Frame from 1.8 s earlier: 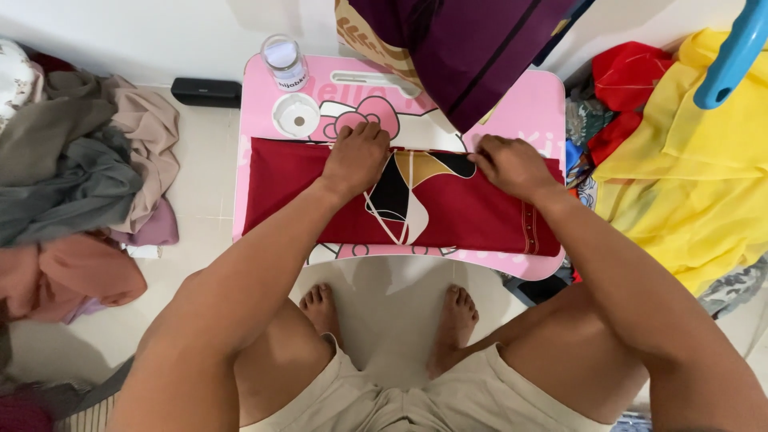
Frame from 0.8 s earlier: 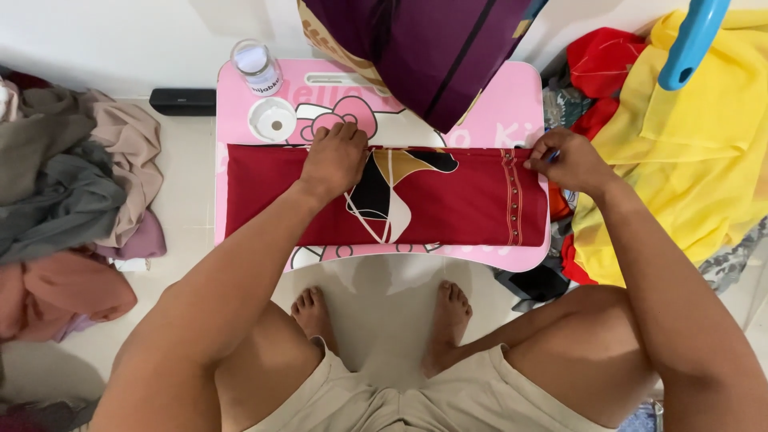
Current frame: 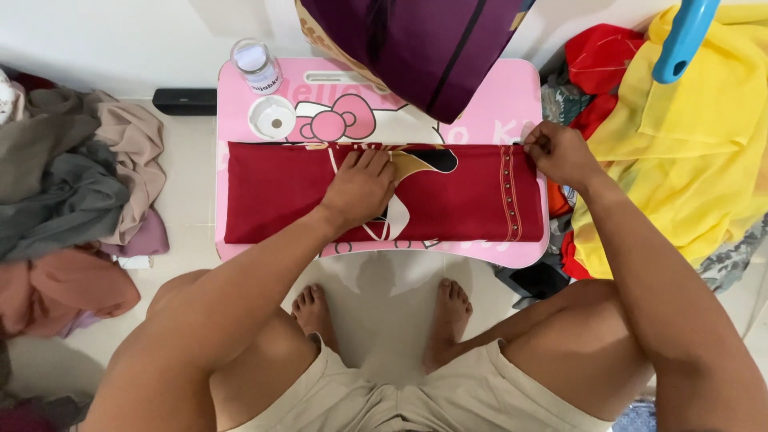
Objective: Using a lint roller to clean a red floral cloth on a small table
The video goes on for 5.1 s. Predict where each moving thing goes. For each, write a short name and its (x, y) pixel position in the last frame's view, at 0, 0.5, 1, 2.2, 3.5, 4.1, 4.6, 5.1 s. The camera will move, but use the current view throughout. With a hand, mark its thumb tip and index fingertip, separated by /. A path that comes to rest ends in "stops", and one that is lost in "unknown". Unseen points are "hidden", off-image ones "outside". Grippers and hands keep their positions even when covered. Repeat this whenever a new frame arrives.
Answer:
left hand: (393, 178)/(389, 166) (376, 148)/(370, 142) (377, 165)/(374, 156) (398, 196)/(396, 163) (400, 201)/(388, 158) (331, 153)/(322, 138) (305, 145)/(302, 140) (278, 152)/(266, 137)
right hand: (532, 153)/(529, 147) (534, 152)/(528, 148) (533, 152)/(528, 147) (402, 261)/(398, 226) (466, 177)/(485, 149) (470, 151)/(473, 148) (474, 143)/(478, 137) (479, 135)/(504, 135)

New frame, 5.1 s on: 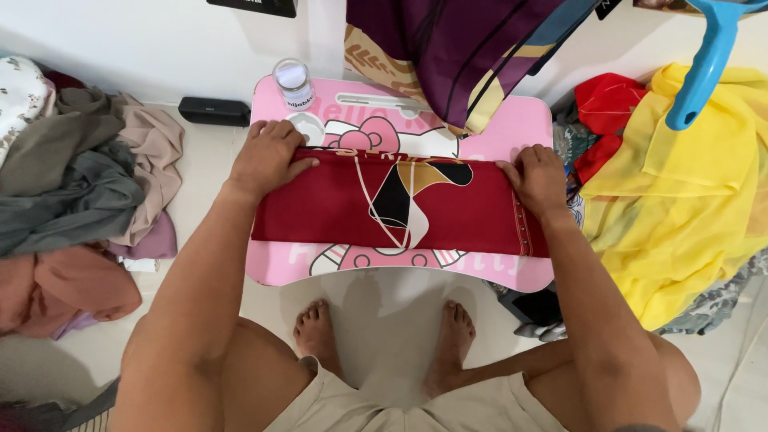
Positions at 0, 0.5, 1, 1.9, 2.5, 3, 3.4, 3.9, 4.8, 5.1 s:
blue lint roller: (718, 41) (718, 41) (718, 41) (718, 41) (761, 11) (475, 224) (423, 198) (428, 169) (506, 192) (466, 187)
left hand: (310, 161)/(300, 146) (302, 154)/(291, 135) (417, 230)/(414, 197) (412, 236)/(413, 200) (421, 232)/(416, 201) (427, 303)/(437, 257) (410, 277)/(426, 244) (408, 260)/(417, 243) (538, 388)/(575, 364) (488, 328)/(532, 300)
right hand: (497, 162)/(520, 164) (510, 151)/(534, 155) (423, 244)/(429, 209) (707, 116)/(686, 113) (706, 62)/(751, 32) (482, 260)/(485, 219) (428, 226)/(433, 198) (453, 183)/(447, 161) (544, 207)/(529, 185) (500, 202)/(479, 182)

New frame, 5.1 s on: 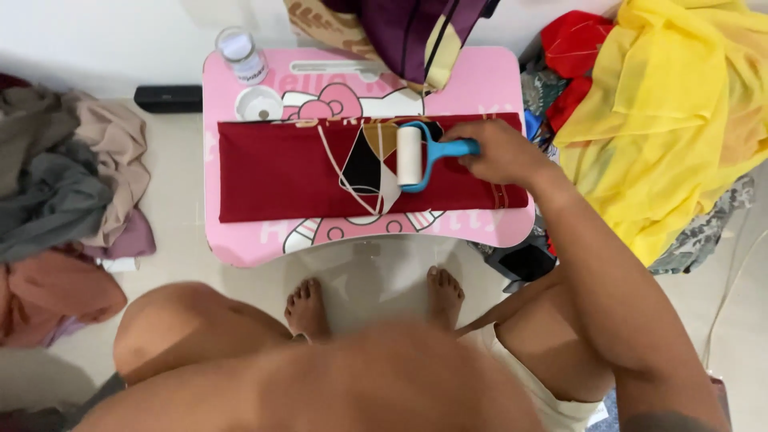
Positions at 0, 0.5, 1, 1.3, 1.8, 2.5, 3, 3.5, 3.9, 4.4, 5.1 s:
blue lint roller: (432, 151) (496, 145) (487, 154) (464, 164) (423, 181) (520, 165) (460, 143) (486, 139) (470, 138) (457, 159) (511, 139)
left hand: (443, 290)/(481, 256) (370, 135)/(375, 123) (369, 124)/(365, 120) (364, 121)/(363, 112) (373, 126)/(375, 118) (382, 197)/(376, 152) (380, 203)/(378, 144) (382, 203)/(379, 142) (381, 203)/(378, 141) (382, 203)/(377, 133) (377, 203)/(372, 133)
right hand: (470, 163)/(447, 145) (539, 161)/(519, 134) (531, 170)/(505, 145) (506, 180)/(483, 153) (456, 186)/(435, 174) (563, 175)/(537, 153) (494, 144)/(474, 133) (522, 147)/(502, 129) (504, 142)/(484, 128) (492, 158)/(472, 147) (548, 148)/(528, 130)

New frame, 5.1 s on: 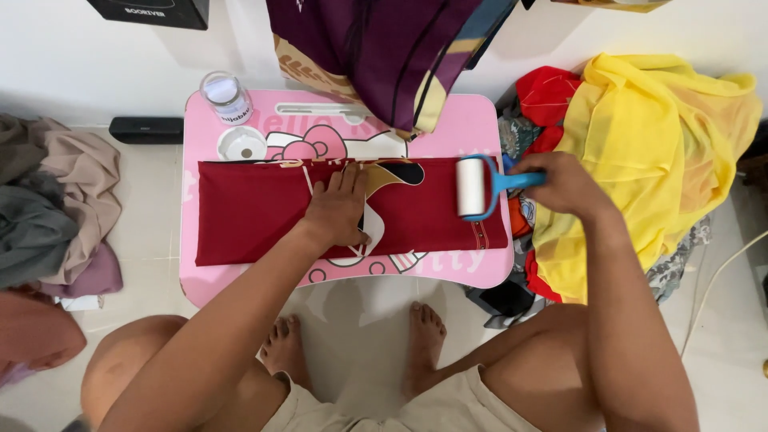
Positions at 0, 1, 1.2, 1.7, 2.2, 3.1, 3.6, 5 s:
blue lint roller: (496, 184) (430, 187) (443, 182) (450, 186) (495, 180) (309, 201) (212, 187) (249, 235)
left hand: (365, 241)/(363, 172) (363, 240)/(359, 180) (363, 241)/(359, 181) (365, 240)/(360, 182) (367, 240)/(361, 182) (428, 245)/(421, 230) (431, 231)/(429, 201) (432, 225)/(431, 190)
right hand: (530, 195)/(512, 177) (463, 194)/(443, 178) (473, 190)/(456, 176) (480, 196)/(466, 177) (527, 190)/(512, 171) (340, 213)/(320, 194) (246, 198)/(227, 179) (282, 238)/(255, 230)

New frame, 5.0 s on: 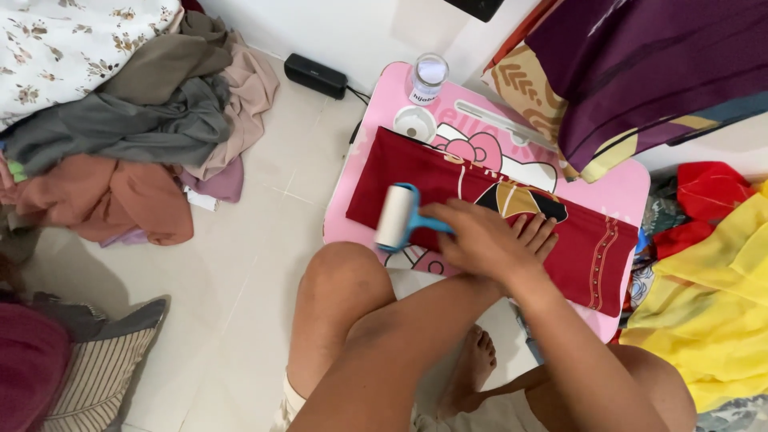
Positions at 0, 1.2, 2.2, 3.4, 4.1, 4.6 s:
blue lint roller: (414, 221) (487, 249) (471, 197) (632, 246) (522, 261) (630, 290)
left hand: (541, 271)/(555, 238) (406, 184)/(401, 151) (406, 184)/(400, 150) stops
right hand: (445, 237)/(421, 218) (509, 268)/(498, 246) (492, 213)/(481, 190) (653, 268)/(650, 247) (545, 275)/(533, 252) (660, 314)/(645, 288)

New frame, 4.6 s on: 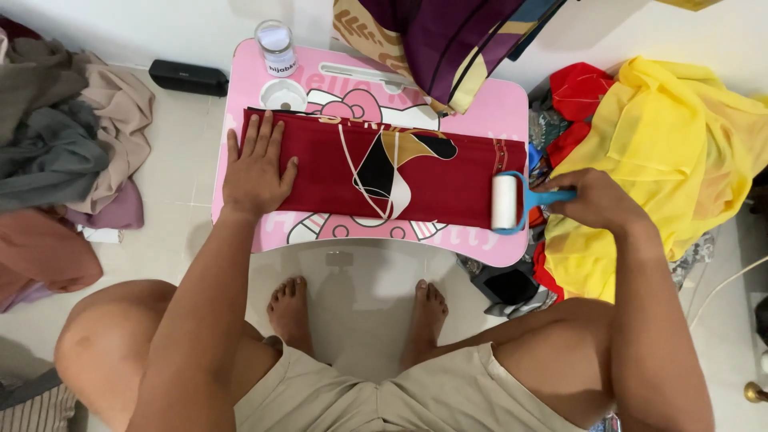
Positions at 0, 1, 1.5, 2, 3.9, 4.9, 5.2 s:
blue lint roller: (528, 199) (530, 199) (420, 167) (520, 166) (301, 180) (354, 201) (431, 200)
left hand: (292, 160)/(276, 124) (296, 159)/(282, 127) (294, 159)/(280, 127) (298, 159)/(283, 124) (448, 202)/(450, 173) (319, 158)/(307, 128) (320, 160)/(306, 127)
right hand: (556, 213)/(540, 193) (553, 213)/(544, 195) (443, 178)/(433, 161) (548, 179)/(538, 159) (323, 193)/(310, 177) (383, 210)/(367, 190) (460, 210)/(443, 190)

